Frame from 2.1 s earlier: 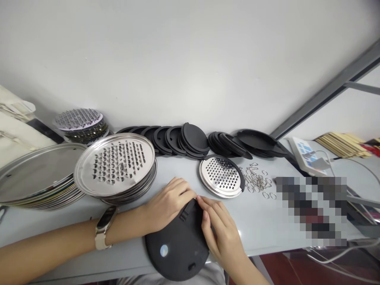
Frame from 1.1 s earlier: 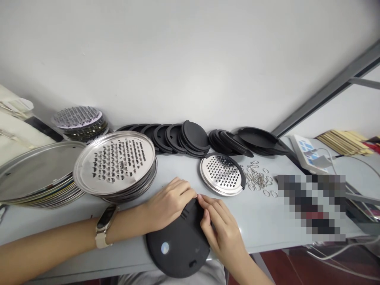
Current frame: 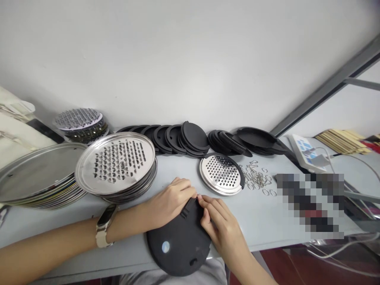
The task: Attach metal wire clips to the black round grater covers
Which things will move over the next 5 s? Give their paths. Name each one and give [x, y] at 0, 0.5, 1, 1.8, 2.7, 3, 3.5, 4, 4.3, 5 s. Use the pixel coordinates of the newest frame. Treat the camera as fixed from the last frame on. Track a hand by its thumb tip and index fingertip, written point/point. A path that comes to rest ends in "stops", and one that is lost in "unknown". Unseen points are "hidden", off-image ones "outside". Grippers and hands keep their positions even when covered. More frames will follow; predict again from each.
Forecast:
left hand: [190, 198]/[194, 206] [190, 192]/[194, 200] [191, 192]/[199, 193] [189, 198]/[198, 205] [190, 197]/[201, 201] [189, 195]/[195, 201] [189, 195]/[195, 201] [190, 196]/[194, 203] [191, 197]/[195, 204] [191, 200]/[195, 206]
right hand: [204, 209]/[196, 202] [203, 209]/[195, 200] [204, 209]/[195, 198] [204, 210]/[196, 198] [204, 199]/[198, 194] [204, 198]/[201, 200] [204, 203]/[199, 201] [205, 203]/[200, 201] [204, 203]/[200, 199] [205, 207]/[200, 208]

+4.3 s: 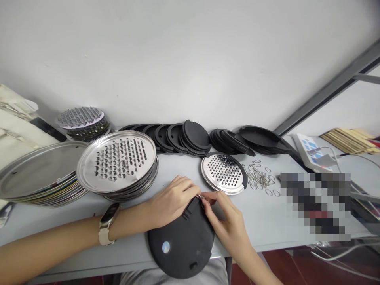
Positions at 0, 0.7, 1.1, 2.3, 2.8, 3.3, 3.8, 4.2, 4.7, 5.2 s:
metal wire clip: [200, 197] [200, 198] [200, 199] [201, 205] [202, 205] [203, 202] [205, 200] [203, 199] [202, 212] [202, 199]
left hand: [192, 197]/[196, 203] [192, 199]/[196, 205] [190, 201]/[193, 207] [189, 203]/[195, 210] [187, 205]/[196, 210] [191, 201]/[197, 207] [199, 203]/[208, 197] [202, 243]/[195, 191] [200, 234]/[196, 189] [201, 231]/[196, 189]
right hand: [206, 203]/[201, 199] [206, 207]/[202, 208] [207, 212]/[198, 206] [208, 215]/[196, 205] [209, 214]/[198, 203] [210, 210]/[201, 203] [214, 205]/[213, 208] [213, 206]/[213, 209] [208, 211]/[210, 212] [210, 199]/[212, 203]

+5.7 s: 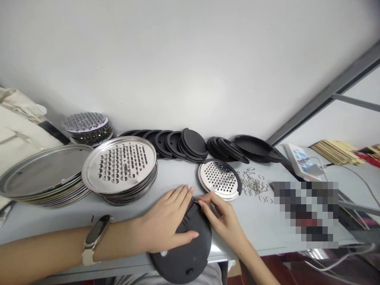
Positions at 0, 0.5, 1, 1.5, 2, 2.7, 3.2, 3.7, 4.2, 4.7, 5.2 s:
right hand: [202, 202]/[200, 206] [202, 203]/[202, 210] [203, 207]/[201, 204] [207, 206]/[203, 203] [204, 203]/[197, 199] [204, 207]/[197, 202] [204, 206]/[196, 199] [204, 207]/[197, 200] [204, 206]/[196, 199] [205, 207]/[197, 200] [205, 210]/[195, 201]

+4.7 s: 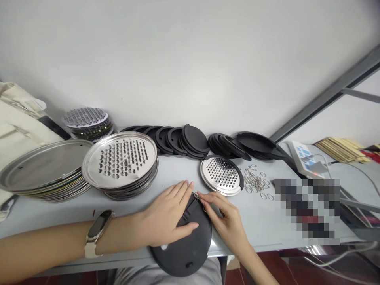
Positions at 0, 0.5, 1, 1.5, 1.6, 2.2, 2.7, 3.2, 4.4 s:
left hand: [196, 226]/[193, 189] [196, 227]/[193, 190] [197, 226]/[193, 189] [197, 226]/[193, 189] [197, 225]/[194, 189] [196, 217]/[194, 187] [195, 214]/[193, 186] stops

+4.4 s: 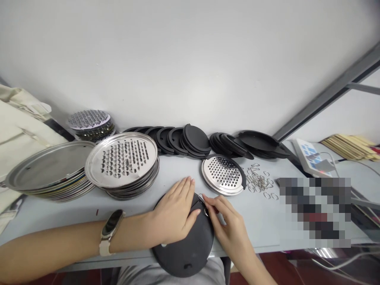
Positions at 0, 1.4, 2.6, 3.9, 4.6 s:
black round grater cover: [183, 234] [182, 221] stops
metal wire clip: [202, 199] [200, 190] [197, 189] [211, 190] [201, 190]
left hand: [198, 211]/[195, 184] [195, 198]/[191, 193] [195, 198]/[192, 193] [191, 192]/[189, 190] [194, 197]/[195, 190]
right hand: [209, 207]/[201, 199] [208, 199]/[202, 191] [205, 196]/[202, 197] [217, 201]/[210, 197] [211, 200]/[204, 195]

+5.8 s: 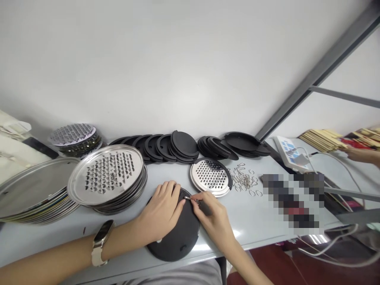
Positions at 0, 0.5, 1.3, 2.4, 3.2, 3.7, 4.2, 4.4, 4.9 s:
black round grater cover: [173, 224] [173, 221] [167, 210] stops
metal wire clip: [188, 198] [187, 196] [176, 182] stops
left hand: [182, 199]/[182, 193] [175, 193]/[184, 189] [162, 194]/[175, 182] [166, 190]/[177, 177] [166, 188]/[177, 178] [166, 187]/[179, 179] [164, 188]/[178, 182] [164, 187]/[177, 180] [165, 187]/[178, 183]
right hand: [196, 202]/[192, 202] [195, 201]/[190, 201] [184, 189]/[178, 185] [182, 190]/[177, 181] [182, 190]/[176, 182] [182, 190]/[175, 181] [181, 189]/[176, 186] stops

